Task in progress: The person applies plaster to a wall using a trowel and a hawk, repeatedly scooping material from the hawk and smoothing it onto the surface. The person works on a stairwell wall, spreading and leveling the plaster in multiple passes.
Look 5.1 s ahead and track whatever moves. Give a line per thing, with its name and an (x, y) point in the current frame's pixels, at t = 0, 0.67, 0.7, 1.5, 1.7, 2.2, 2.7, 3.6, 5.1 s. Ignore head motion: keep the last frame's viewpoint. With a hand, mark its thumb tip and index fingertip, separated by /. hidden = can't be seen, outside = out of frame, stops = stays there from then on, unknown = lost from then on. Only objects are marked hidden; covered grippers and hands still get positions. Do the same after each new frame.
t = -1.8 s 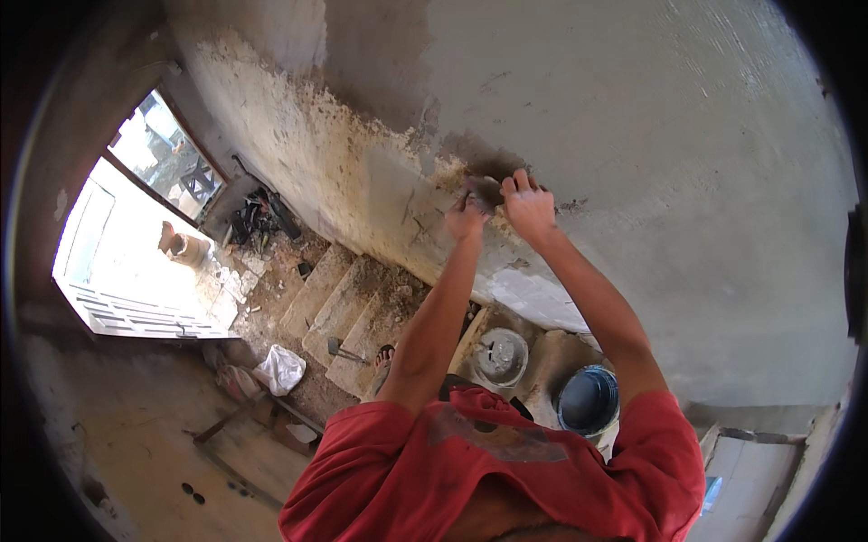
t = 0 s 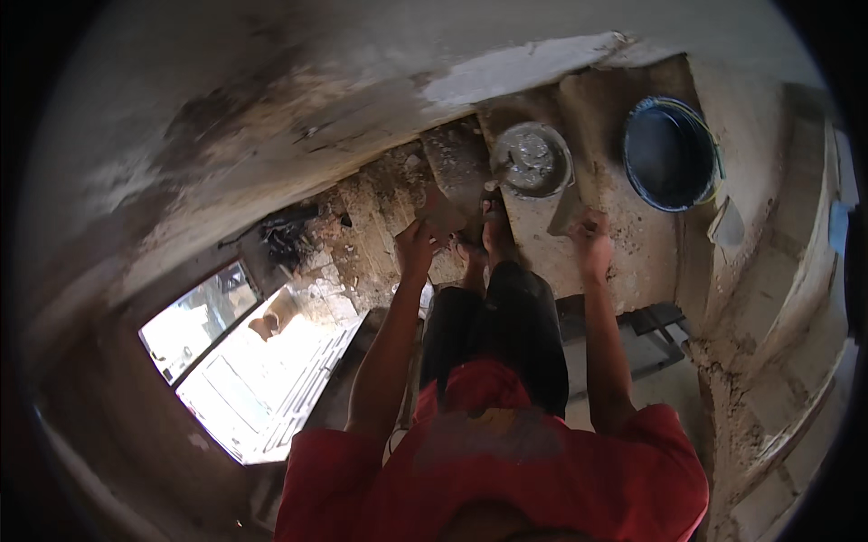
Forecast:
wide red plaster scraper: (441, 215) (515, 149) (516, 150) (518, 149) (516, 157) (516, 148) (516, 149) (520, 159) (453, 145)
gray metal plastering trowel: (570, 213) (548, 156) (547, 156) (539, 149) (536, 155) (544, 148) (539, 142) (570, 154) (597, 175)
left hand: (428, 221)/(433, 217) (513, 150)/(507, 154) (515, 149)/(508, 153) (513, 151)/(509, 157) (510, 156)/(508, 161) (515, 154)/(510, 158) (513, 155)/(509, 158) (511, 156)/(514, 156) (439, 164)/(450, 160)
right hand: (580, 224)/(587, 215) (549, 160)/(555, 157) (547, 160)/(552, 155) (542, 157)/(541, 151) (541, 163)/(541, 154) (548, 154)/(547, 143) (541, 146)/(537, 138) (581, 173)/(583, 166) (600, 193)/(603, 186)

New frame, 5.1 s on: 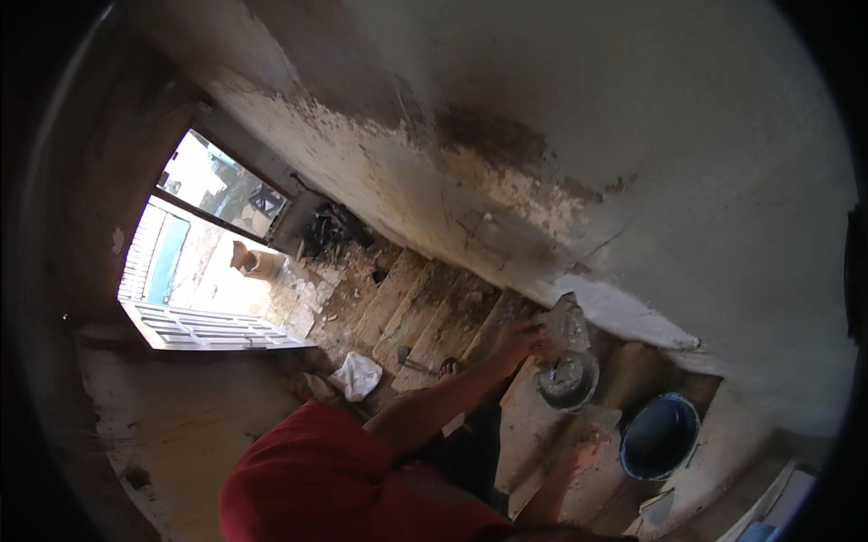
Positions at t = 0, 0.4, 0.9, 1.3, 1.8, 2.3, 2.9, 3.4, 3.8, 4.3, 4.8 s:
wide red plaster scraper: (559, 329) (515, 258) (420, 124) (394, 124) (403, 168) (373, 163) (390, 158) (442, 178) (453, 176) stops
gray metal plastering trowel: (601, 421) (615, 396) (667, 319) (665, 331) (653, 350) (635, 330) (516, 239) (460, 183) (449, 169) (471, 76) (430, 175)
left hand: (541, 332)/(546, 336) (495, 263)/(505, 263) (388, 133)/(401, 126) (364, 143)/(379, 138) (382, 185)/(386, 185) (358, 173)/(366, 172) (372, 162)/(380, 157) (427, 183)/(436, 180) (442, 179)/(449, 173) stops
right hand: (593, 435)/(598, 431) (618, 411)/(624, 402) (678, 341)/(673, 334) (675, 354)/(675, 348) (662, 372)/(660, 367) (649, 353)/(646, 349) (534, 254)/(536, 245) (490, 218)/(482, 203) (462, 206)/(452, 188) (491, 86)/(491, 76) (452, 187)/(445, 174)

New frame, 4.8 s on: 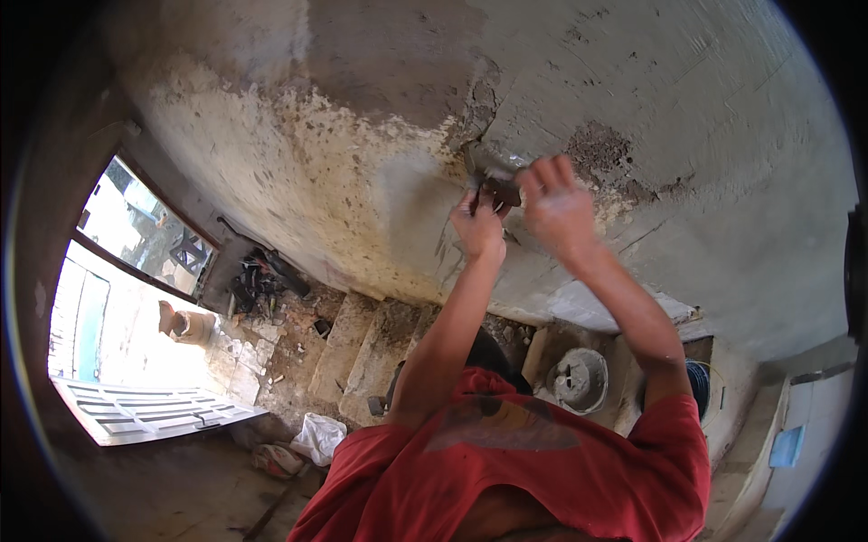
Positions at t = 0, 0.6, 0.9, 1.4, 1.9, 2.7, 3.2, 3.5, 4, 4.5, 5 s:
wide red plaster scraper: (492, 183) (490, 176) (480, 188) (473, 193) (497, 193) (446, 208) (465, 206) (492, 204) (519, 212) (512, 209) (458, 185)
gray metal plastering trowel: (505, 179) (515, 66) (638, 16) (486, 196) (596, 90) (451, 198) (539, 118) (536, 153) (530, 205) (676, 105) (457, 124)
left hand: (485, 186)/(490, 181) (479, 185)/(486, 184) (465, 200)/(470, 198) (469, 205)/(472, 201) (487, 201)/(493, 198) (436, 211)/(441, 207) (458, 210)/(458, 208) (482, 209)/(486, 208) (510, 214)/(514, 212) (503, 215)/(508, 214) (449, 190)/(454, 187)
right hand: (531, 193)/(529, 177) (536, 80)/(534, 68) outside (509, 206)/(507, 196) (619, 108)/(616, 99) (480, 206)/(474, 192) (550, 117)/(554, 114) (693, 72)/(693, 66) (553, 207)/(552, 203) (689, 146)/(689, 141) (477, 143)/(476, 129)

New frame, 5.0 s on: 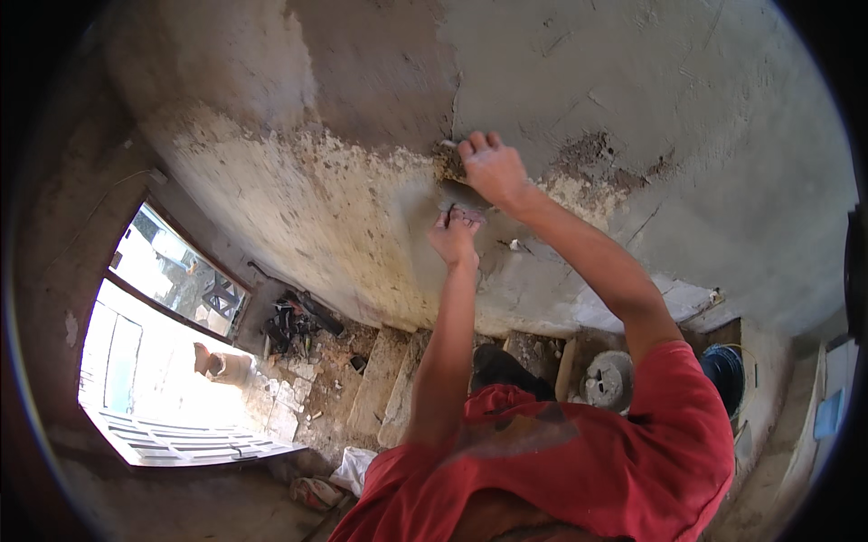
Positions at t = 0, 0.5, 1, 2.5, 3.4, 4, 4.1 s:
wide red plaster scraper: (464, 203) (512, 201) (565, 205) (565, 200) (484, 194) (531, 213) (542, 214)
gray metal plastering trowel: (453, 148) (626, 32) (564, 186) (587, 119) (442, 136) (563, 26) (572, 47)
left hand: (457, 209)/(461, 206) (503, 210)/(508, 208) (562, 210)/(565, 207) (564, 208)/(569, 207) (479, 197)/(483, 195) (521, 217)/(523, 216) (535, 221)/(536, 220)
right hand: (473, 162)/(469, 149) (646, 15)/(642, 12) (586, 179)/(588, 176) (601, 136)/(598, 125) (466, 142)/(461, 131) (595, 33)/(598, 27) (607, 60)/(611, 55)

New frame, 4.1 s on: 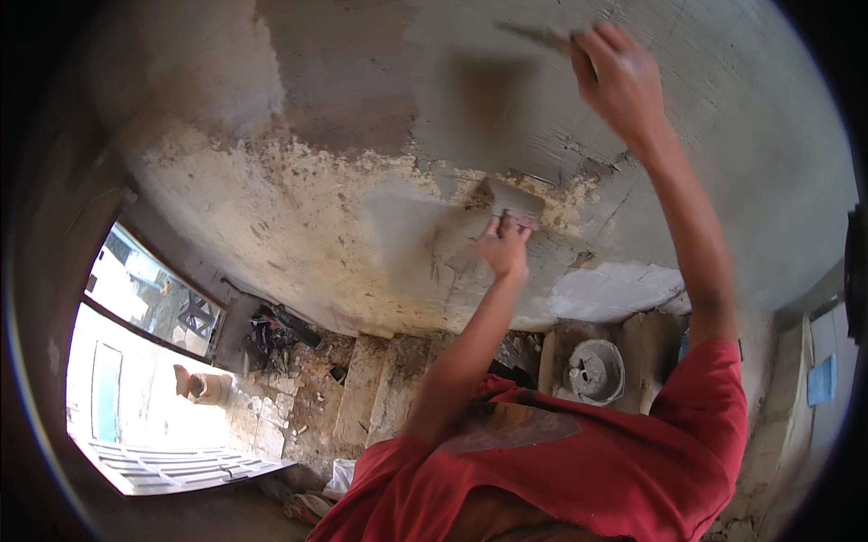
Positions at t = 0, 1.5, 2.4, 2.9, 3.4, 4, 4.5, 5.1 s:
wide red plaster scraper: (513, 205) (517, 213) (508, 220) (489, 223) (457, 239) (453, 219) (451, 220) (468, 242)
gray metal plastering trowel: (538, 37) (555, 105) (591, 41) (533, 93) (463, 158) (455, 168) (453, 198) (472, 233)
left hand: (506, 212)/(507, 211) (516, 225)/(518, 221) (506, 227)/(510, 226) (486, 231)/(487, 227) (455, 250)/(457, 245) (450, 228)/(451, 225) (447, 229)/(449, 226) (465, 252)/(467, 248)
right hand: (574, 47)/(577, 42) (581, 122)/(578, 116) (607, 52)/(607, 49) (561, 113)/(560, 112) (484, 167)/(486, 162) (474, 178)/(474, 172) (472, 197)/(471, 191) (492, 234)/(488, 227)

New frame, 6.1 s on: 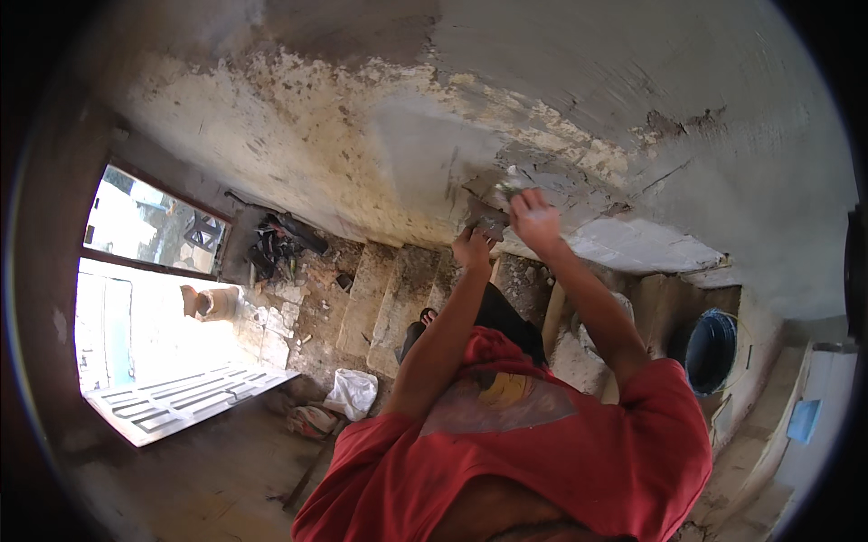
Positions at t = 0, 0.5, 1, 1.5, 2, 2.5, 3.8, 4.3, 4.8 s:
wide red plaster scraper: (488, 220) (500, 221) (523, 199) (531, 200) (517, 208) (508, 211) (520, 197) (529, 201) (601, 184)
gray metal plastering trowel: (507, 194) (542, 173) (548, 165) (543, 205) (566, 167) (716, 186) (665, 130) (644, 41) (701, 118)
left hand: (480, 226)/(483, 222) (489, 228)/(495, 228) (515, 208)/(517, 205) (520, 209)/(521, 204) (507, 221)/(507, 219) (496, 224)/(498, 220) (507, 214)/(510, 208) (514, 215)/(516, 212) (588, 190)/(587, 189)
right hand: (518, 203)/(521, 204) (557, 191)/(564, 194) (572, 166)/(576, 170) (559, 223)/(557, 217) (589, 184)/(587, 181) (709, 216)/(713, 216) (660, 127)/(666, 141) (664, 59)/(671, 64) (718, 127)/(722, 128)

